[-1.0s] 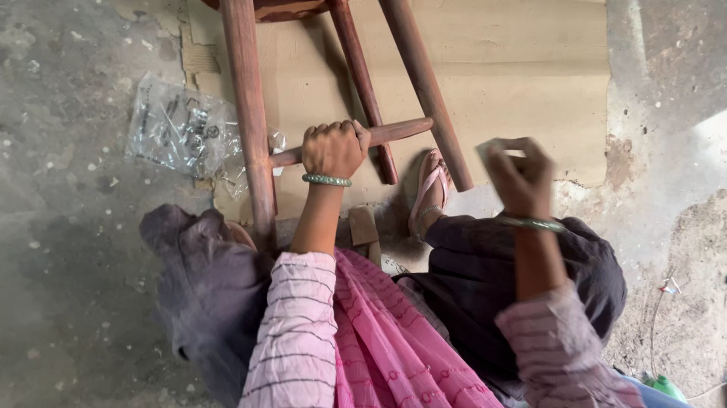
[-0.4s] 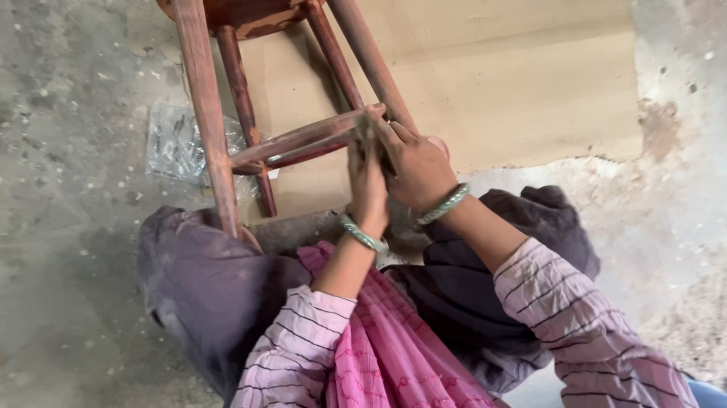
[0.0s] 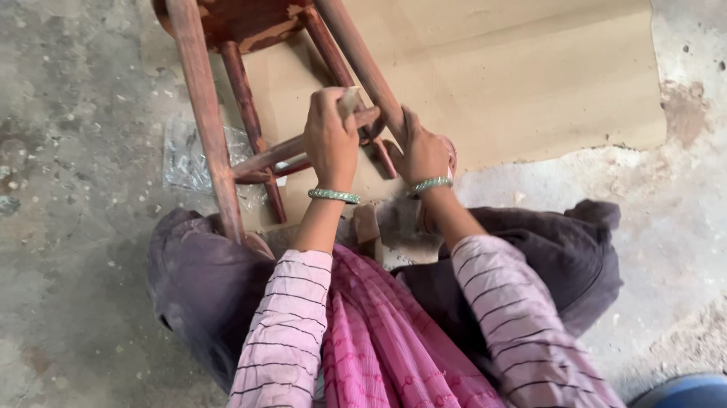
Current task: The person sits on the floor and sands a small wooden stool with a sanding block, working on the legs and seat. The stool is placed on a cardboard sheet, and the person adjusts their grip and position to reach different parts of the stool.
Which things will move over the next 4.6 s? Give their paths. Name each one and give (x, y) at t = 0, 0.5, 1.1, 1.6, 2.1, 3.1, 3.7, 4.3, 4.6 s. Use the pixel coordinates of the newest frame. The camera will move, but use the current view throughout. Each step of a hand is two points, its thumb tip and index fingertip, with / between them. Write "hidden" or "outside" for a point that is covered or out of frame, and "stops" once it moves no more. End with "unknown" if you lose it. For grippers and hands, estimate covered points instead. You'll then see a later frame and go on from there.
small beige sanding block: (348, 102) (369, 119) (353, 105) (363, 111) (361, 113) (358, 104) (356, 106) (358, 105) (378, 110)
left hand: (349, 111)/(339, 96) (382, 134)/(368, 110) (356, 95)/(344, 92) (353, 103)/(352, 93) (361, 125)/(353, 79) (359, 120)/(349, 106) (368, 125)/(360, 119) (376, 121)/(373, 123) (367, 100)/(361, 96)
right hand: (385, 150)/(408, 105) (383, 142)/(400, 114) (380, 131)/(395, 110) (379, 131)/(392, 109) (377, 126)/(389, 100) (388, 108)/(390, 104) (386, 114)/(391, 111) (388, 115)/(394, 113) (391, 118)/(398, 112)

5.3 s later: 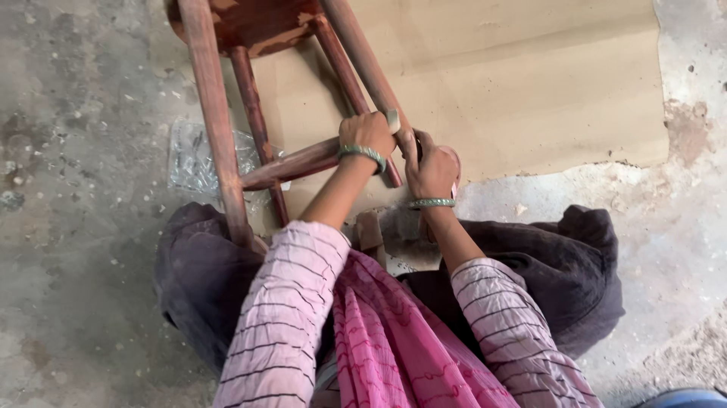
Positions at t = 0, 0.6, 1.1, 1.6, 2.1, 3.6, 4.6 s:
reddish-brown wooden stool: (291, 102) (291, 101) (294, 103) (298, 105) (306, 104) (315, 112) (312, 100)
small beige sanding block: (391, 122) (391, 125) (330, 134) (373, 180) (453, 114) (437, 97) (435, 93)
left hand: (384, 132)/(380, 128) (385, 133)/(378, 124) (362, 134)/(326, 101) (391, 198)/(348, 150) (334, 121)/(328, 143) (346, 132)/(340, 148) (346, 134)/(341, 148)
right hand: (409, 135)/(415, 133) (409, 131)/(415, 132) (409, 126)/(416, 126) (368, 182)/(369, 181) (434, 111)/(454, 102) (423, 101)/(446, 97) (415, 103)/(445, 75)

